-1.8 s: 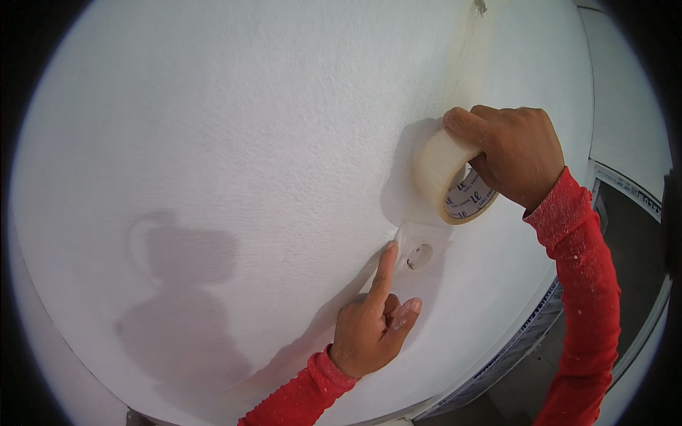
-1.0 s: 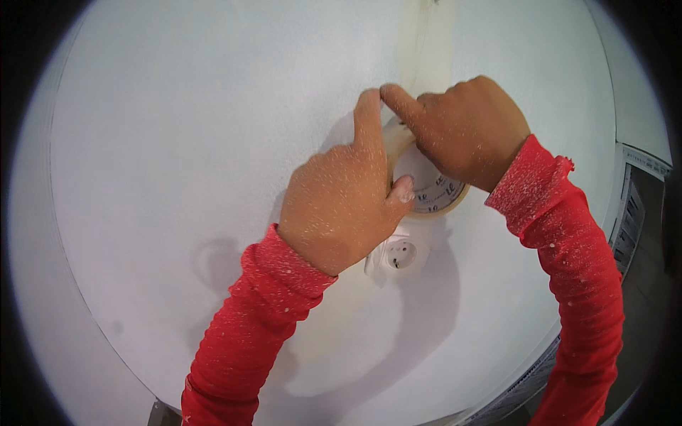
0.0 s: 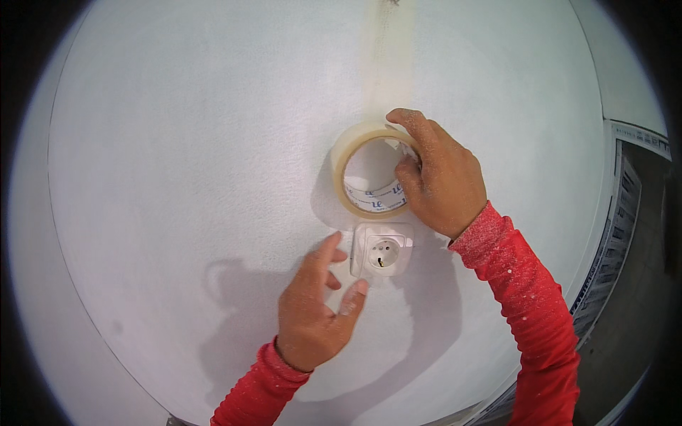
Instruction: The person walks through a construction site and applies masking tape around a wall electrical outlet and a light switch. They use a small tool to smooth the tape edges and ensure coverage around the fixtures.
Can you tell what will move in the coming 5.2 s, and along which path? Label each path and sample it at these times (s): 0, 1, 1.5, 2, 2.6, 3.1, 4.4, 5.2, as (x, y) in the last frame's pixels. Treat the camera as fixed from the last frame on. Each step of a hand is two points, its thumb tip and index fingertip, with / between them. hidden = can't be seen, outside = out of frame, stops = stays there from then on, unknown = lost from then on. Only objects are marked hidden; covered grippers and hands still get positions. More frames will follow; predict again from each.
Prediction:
roll of clear yellowish tape: (376, 171) (473, 116) (505, 149) (521, 175) (514, 207) (511, 214) (503, 261) (462, 297)
left hand: (360, 282)/(330, 229) (371, 290)/(336, 235) (369, 275)/(335, 205) (392, 243)/(360, 156) (424, 247)/(377, 149) (446, 254)/(417, 149) (423, 228)/(466, 159) (415, 228)/(477, 192)
right hand: (412, 163)/(398, 122) (475, 83)/(459, 75) (509, 129)/(493, 111) (530, 155)/(521, 137) (527, 191)/(525, 172) (524, 197)/(525, 181) (513, 241)/(517, 226) (470, 283)/(475, 272)

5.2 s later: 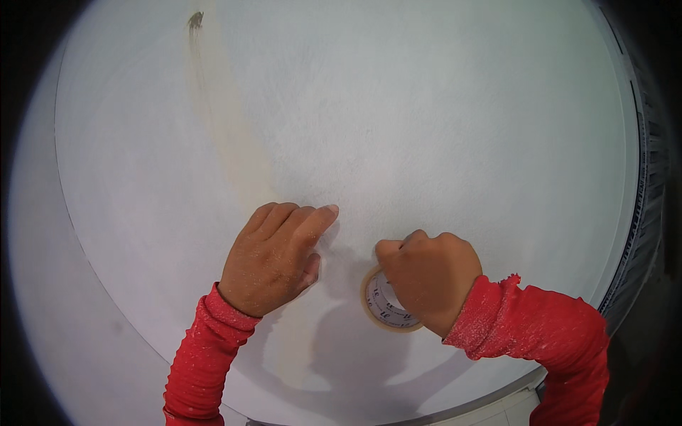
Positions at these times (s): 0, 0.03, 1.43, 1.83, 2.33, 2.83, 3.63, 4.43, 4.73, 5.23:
roll of clear yellowish tape: (394, 296) (392, 296) (362, 305) (343, 304) (369, 287) (403, 287) (313, 322) (290, 317) (287, 311) (288, 311)
left hand: (306, 248)/(332, 205) (306, 248)/(332, 206) (314, 258)/(338, 234) (299, 262)/(319, 237) (367, 312)/(356, 307) (396, 314)/(385, 318) (332, 340)/(326, 338) (314, 333)/(299, 338) (305, 328)/(296, 339) (305, 333)/(295, 341)
right hand: (406, 278)/(407, 267) (405, 280)/(406, 268) (373, 287)/(375, 273) (350, 286)/(354, 269) (386, 270)/(389, 258) (419, 251)/(435, 233) (409, 230)/(398, 202) (357, 257)/(335, 247) (350, 253)/(340, 247) (341, 255)/(335, 256)

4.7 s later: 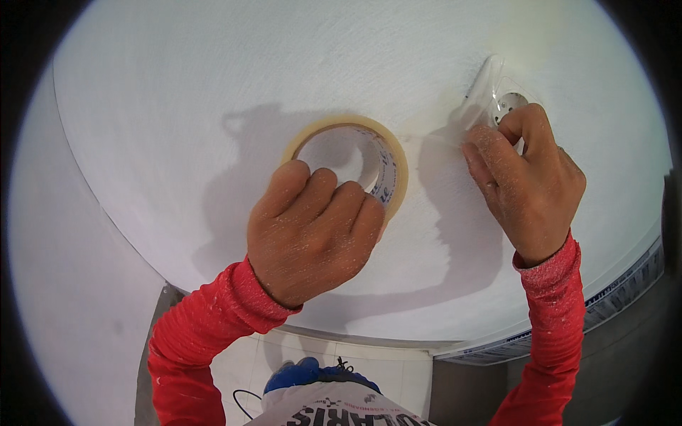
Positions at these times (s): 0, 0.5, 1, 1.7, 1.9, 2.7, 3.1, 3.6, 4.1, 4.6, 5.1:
roll of clear yellowish tape: (345, 173) (344, 173) (339, 149) (292, 148) (290, 151) hidden hidden hidden hidden hidden (306, 75)
long metal nail: hidden hidden hidden hidden hidden (449, 233) (455, 210) (461, 183) (455, 192) (395, 151) (454, 212)
left hand: (356, 209)/(345, 222) (347, 214)/(340, 224) (338, 211)/(342, 197) (324, 175)/(325, 156) (320, 162)/(340, 107) (323, 125)/(311, 131) (331, 122)/(320, 124) (333, 98)/(319, 94) (346, 93)/(332, 91) (340, 87)/(329, 79) (388, 110)/(383, 105)
right hand: (476, 151)/(487, 140) (464, 146)/(473, 144) (456, 136)/(464, 136) (511, 208)/(502, 198) (476, 183)/(484, 169) (474, 191)/(448, 199) (495, 193)/(466, 212) (461, 195)/(443, 177) (440, 185)/(433, 170) (404, 166)/(403, 153) (433, 207)/(431, 189)

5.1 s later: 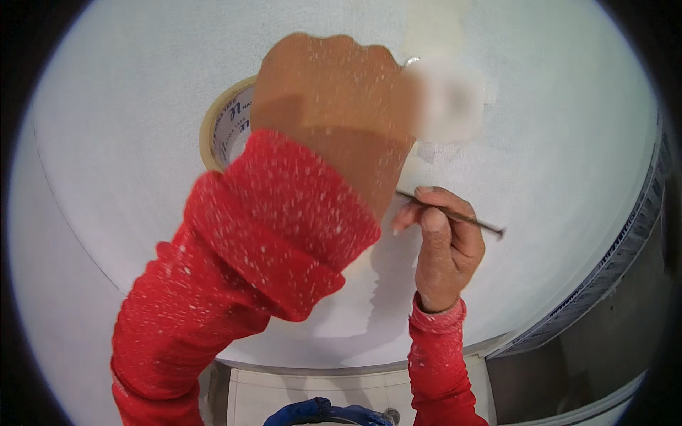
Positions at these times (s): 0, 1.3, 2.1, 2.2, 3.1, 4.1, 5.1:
roll of clear yellowish tape: (243, 128) hidden (247, 247) (240, 248) (208, 276) (346, 370) (349, 369)
long metal nail: (450, 212) (363, 254) (376, 229) (378, 226) (352, 209) (370, 385) hidden
left hand: (340, 131)/(329, 128) (294, 150)/(283, 136) (280, 175)/(263, 166) (277, 168)/(260, 157) (208, 214)/(197, 211) (290, 185)/(271, 145) (298, 193)/(295, 194)
right hand: (424, 214)/(417, 196) (344, 214)/(335, 190) (365, 220)/(360, 201) (364, 219)/(362, 199) (342, 214)/(334, 194) (342, 392)/(349, 382) (345, 386)/(350, 378)

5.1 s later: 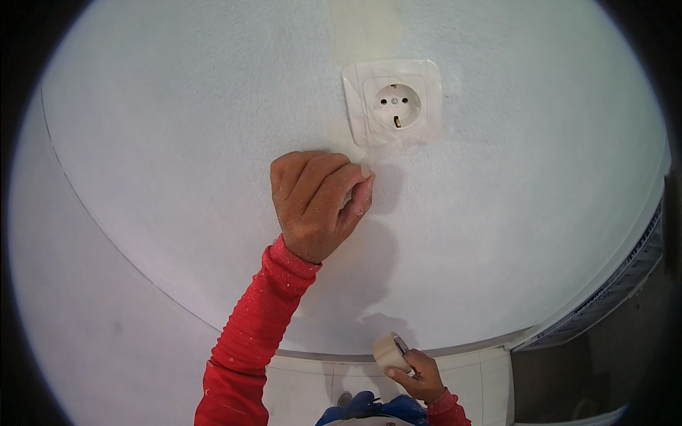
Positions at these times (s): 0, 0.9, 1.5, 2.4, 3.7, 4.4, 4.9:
roll of clear yellowish tape: (393, 355) (394, 346) (438, 333) (506, 240) (507, 237) (503, 237) (536, 250)
long metal nail: hidden (409, 355) (459, 299) (525, 177) (529, 186) (527, 188) (560, 202)
left hand: (359, 175)/(360, 175) (393, 203)/(385, 209) (401, 206)/(394, 229) (372, 186)/(365, 190) (363, 146)/(359, 148) (367, 142)/(358, 146) (396, 146)/(396, 141)
right hand: (389, 372)/(393, 364) (389, 366)/(395, 358) (438, 315)/(443, 306) (499, 195)/(505, 160) (499, 193)/(505, 166) (495, 196)/(504, 172) (528, 210)/(537, 183)

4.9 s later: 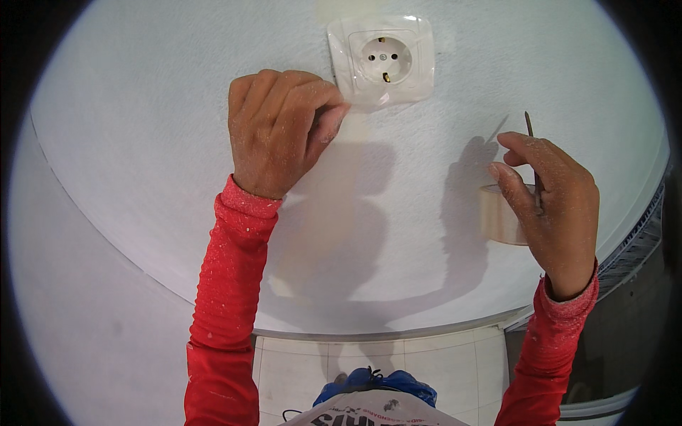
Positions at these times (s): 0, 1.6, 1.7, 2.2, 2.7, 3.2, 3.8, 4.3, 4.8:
roll of clear yellowish tape: (506, 214) (506, 296) (506, 291) (497, 294) (496, 291) stops
long metal nail: (534, 162) (535, 260) (534, 256) (523, 261) stops
left hand: (343, 100)/(335, 92) (357, 104)/(350, 89) (352, 98)/(350, 88) (376, 152)/(390, 134) (382, 110)/(405, 88) (381, 94)/(398, 81) (362, 41)/(380, 6) (379, 41)/(392, 21) (387, 75)/(375, 16)
right hand: (495, 168)/(505, 140) (512, 262)/(522, 245) (511, 260)/(522, 243) (501, 266)/(511, 249) stops

